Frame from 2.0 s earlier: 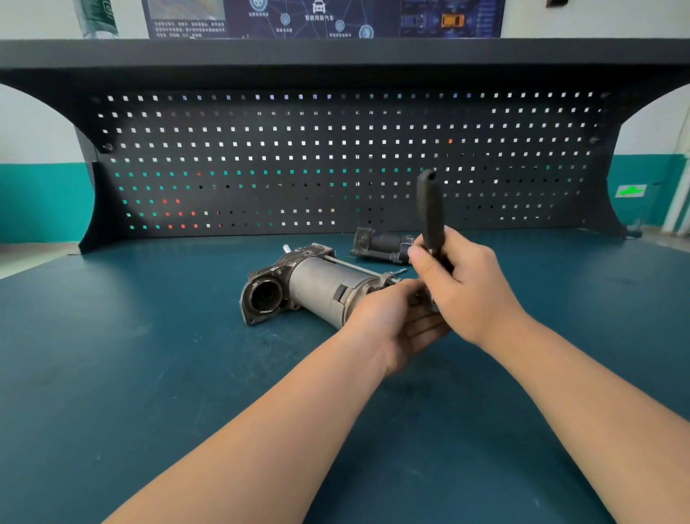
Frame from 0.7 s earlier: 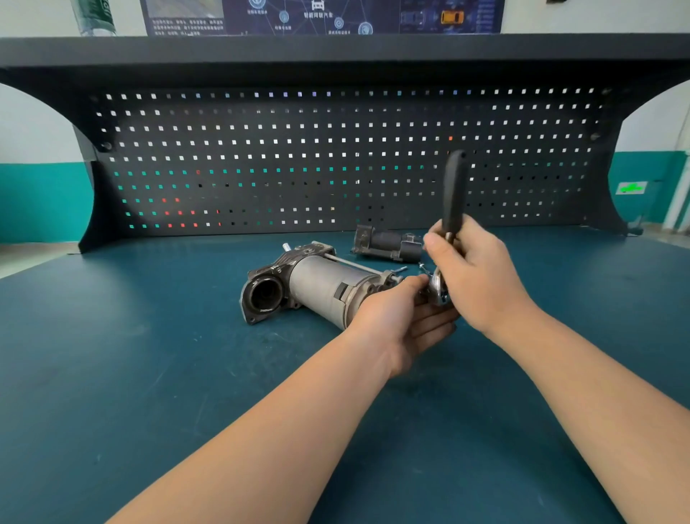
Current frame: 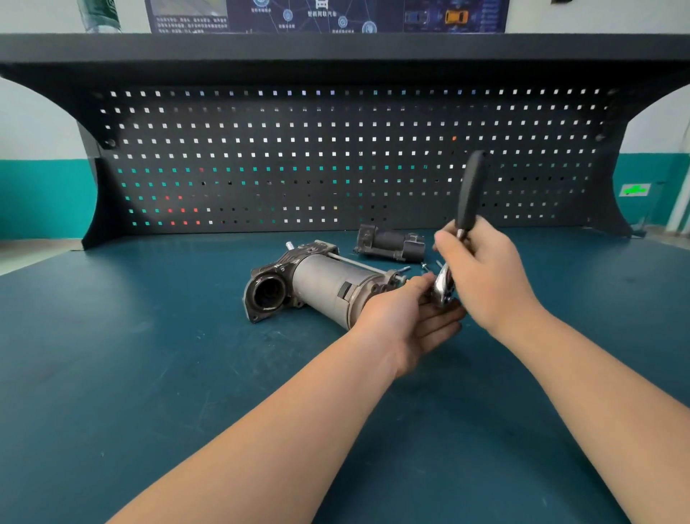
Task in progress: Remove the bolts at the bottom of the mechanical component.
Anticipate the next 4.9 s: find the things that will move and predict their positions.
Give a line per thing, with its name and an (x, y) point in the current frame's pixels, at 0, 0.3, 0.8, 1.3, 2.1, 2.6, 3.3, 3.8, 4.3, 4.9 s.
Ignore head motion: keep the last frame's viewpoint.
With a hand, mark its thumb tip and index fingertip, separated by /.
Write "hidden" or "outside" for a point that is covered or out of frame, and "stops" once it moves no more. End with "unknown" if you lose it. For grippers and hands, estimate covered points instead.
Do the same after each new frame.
ratchet wrench with black handle: (461, 229) (469, 257) (457, 232) (468, 284) (471, 262) (586, 270) (598, 254) (542, 270) (548, 272) (535, 288)
long steel bolt: (358, 264) (359, 264) (358, 265) (360, 264) (364, 267) (440, 297) (444, 235) (450, 248) (454, 256) (474, 252)
left hand: (438, 279)/(452, 294) (438, 283)/(454, 297) (436, 283)/(450, 291) (440, 278)/(451, 294) (408, 269)/(425, 273) (511, 318)/(535, 335) (484, 285)/(498, 296) (431, 291)/(426, 294) (463, 280)/(469, 282) (489, 279)/(485, 278)
right hand: (440, 231)/(439, 246) (456, 253)/(451, 266) (433, 234)/(435, 250) (451, 274)/(452, 285) (457, 262)/(455, 271) (528, 261)/(498, 279) (556, 232)/(537, 229) (545, 231)/(517, 260) (533, 262)/(530, 272) (530, 261)/(528, 284)

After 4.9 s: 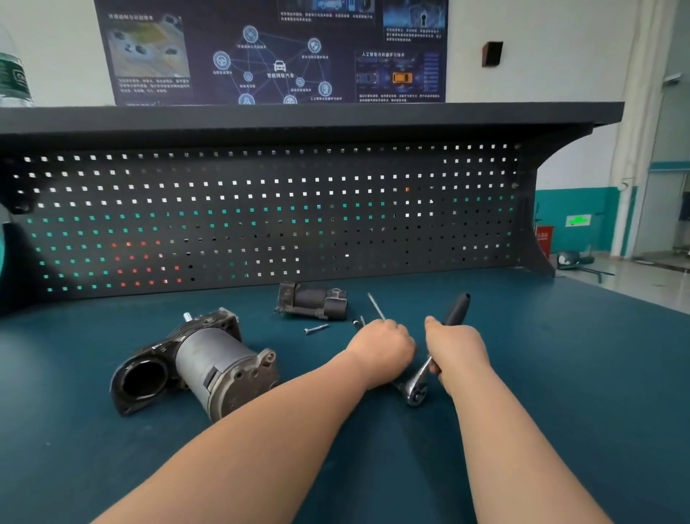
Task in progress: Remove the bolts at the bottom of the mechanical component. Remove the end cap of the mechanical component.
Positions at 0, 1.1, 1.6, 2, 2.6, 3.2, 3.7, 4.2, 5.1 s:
ratchet wrench with black handle: (440, 348) (411, 387) stops
grey metal compressor motor assembly: (197, 361) (199, 370) (196, 376) (187, 379) (200, 363) (205, 361) (193, 374) (173, 389) (170, 392)
long steel bolt: (379, 312) (362, 345) stops
round metal end cap: (246, 386) (256, 386) (259, 389) (268, 377) (256, 379) (261, 384) (370, 322) (322, 331) (319, 335)
left hand: (397, 340)/(397, 337) (211, 318)/(215, 309) (193, 326)/(199, 328) (239, 337)/(247, 351) (241, 313)/(240, 341) (234, 309)/(240, 335) (222, 319)/(216, 348) (218, 328)/(210, 370) (94, 339)/(105, 369)
right hand: (432, 320)/(434, 344) (195, 429)/(265, 329) (234, 437)/(256, 346) (229, 429)/(266, 336) (229, 424)/(274, 314) (235, 437)/(270, 327) (370, 291)/(372, 304) (331, 317)/(323, 316) (200, 425)/(232, 363)

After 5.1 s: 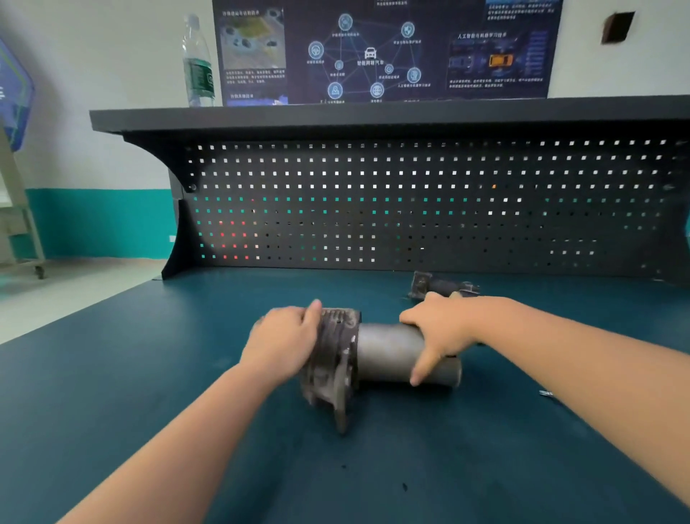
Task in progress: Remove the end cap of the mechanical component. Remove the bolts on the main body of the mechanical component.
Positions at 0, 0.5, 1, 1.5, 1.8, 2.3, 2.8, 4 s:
ratchet wrench with black handle: (547, 394) (547, 394) (547, 394) (611, 395) (605, 400) (548, 326) (540, 334) (517, 327)
grey metal compressor motor assembly: (369, 354) (411, 411) (387, 398) (365, 355) (370, 353) (375, 350) stops
left hand: (312, 303)/(310, 328) (400, 344)/(418, 313) (392, 359)/(413, 354) (414, 316)/(413, 340) (420, 311)/(414, 337) (461, 342)/(468, 350) (485, 364)/(502, 371) (479, 346)/(491, 357)
right hand: (406, 385)/(415, 338) (435, 289)/(443, 288) (405, 300)/(426, 330) (568, 368)/(595, 382) (598, 395)/(589, 417) (518, 316)/(528, 314) (517, 329)/(522, 327) (472, 308)/(487, 323)

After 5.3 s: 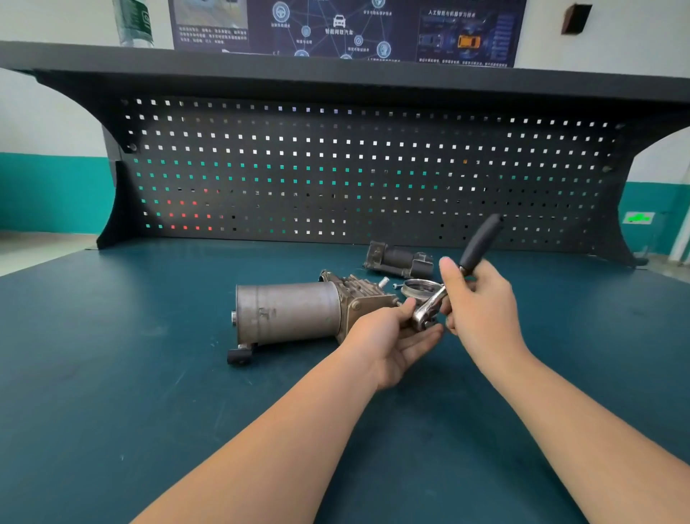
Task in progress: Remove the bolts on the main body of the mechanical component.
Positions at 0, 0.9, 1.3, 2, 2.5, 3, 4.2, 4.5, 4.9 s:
ratchet wrench with black handle: (457, 276) (425, 282) (468, 284) (466, 286) (466, 284) (462, 292) (452, 295) (449, 265) (457, 284)
grey metal compressor motor assembly: (318, 311) (318, 311) (317, 312) (307, 337) (312, 334) stops
left hand: (421, 304)/(431, 316) (431, 312)/(438, 321) (399, 275)/(386, 305) (400, 282)/(381, 280) (437, 309)/(453, 312) (432, 311)/(441, 315) (431, 301)/(441, 306) (430, 300)/(441, 307) (424, 299)/(431, 309)
right hand: (441, 258)/(446, 279) (417, 273)/(417, 284) (464, 265)/(457, 294) (461, 268)/(457, 291) (457, 263)/(455, 290) (451, 274)/(449, 297) (442, 278)/(448, 294) (429, 255)/(426, 265) (447, 267)/(450, 284)

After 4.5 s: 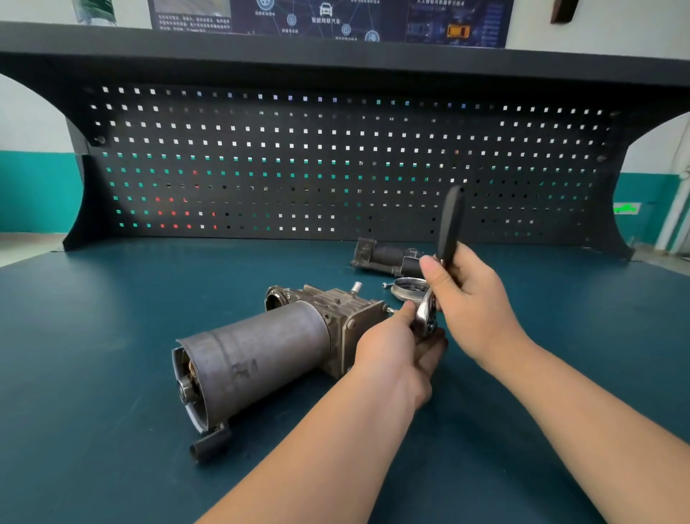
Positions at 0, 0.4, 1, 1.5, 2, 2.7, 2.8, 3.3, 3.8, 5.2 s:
ratchet wrench with black handle: (442, 266) (450, 286) (451, 291) (440, 320) (446, 303) (440, 318) (449, 294) (441, 319) (444, 266) (450, 289)
left hand: (421, 304)/(433, 311) (414, 302)/(422, 312) (415, 300)/(420, 316) (416, 305)/(428, 318) (419, 307)/(427, 319) (412, 307)/(420, 318) (414, 307)/(424, 320) (414, 305)/(423, 318) (418, 305)/(429, 315) (417, 306)/(432, 319)
right hand: (419, 255)/(416, 266) (440, 266)/(443, 286) (440, 274)/(443, 291) (429, 302)/(436, 314) (434, 293)/(439, 305) (433, 302)/(442, 310) (438, 282)/(444, 295) (434, 302)/(440, 313) (426, 253)/(429, 270) (441, 275)/(442, 293)

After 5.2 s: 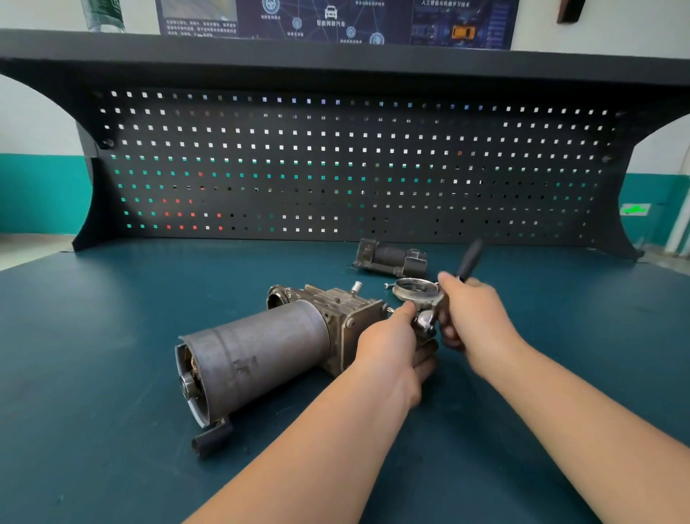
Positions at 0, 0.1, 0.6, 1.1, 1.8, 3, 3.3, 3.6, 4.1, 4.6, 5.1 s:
ratchet wrench with black handle: (450, 288) (441, 319) (447, 295) (442, 264) (449, 276) (447, 267) (451, 284) (445, 266) (427, 273) (451, 269) (446, 305)
right hand: (441, 275)/(441, 293) (432, 299)/(436, 314) (441, 279)/(442, 300) (421, 253)/(423, 271) (437, 262)/(439, 285) (430, 252)/(430, 273) (441, 269)/(441, 290) (428, 254)/(428, 275) (405, 271)/(410, 284) (435, 251)/(435, 272) (437, 287)/(439, 305)

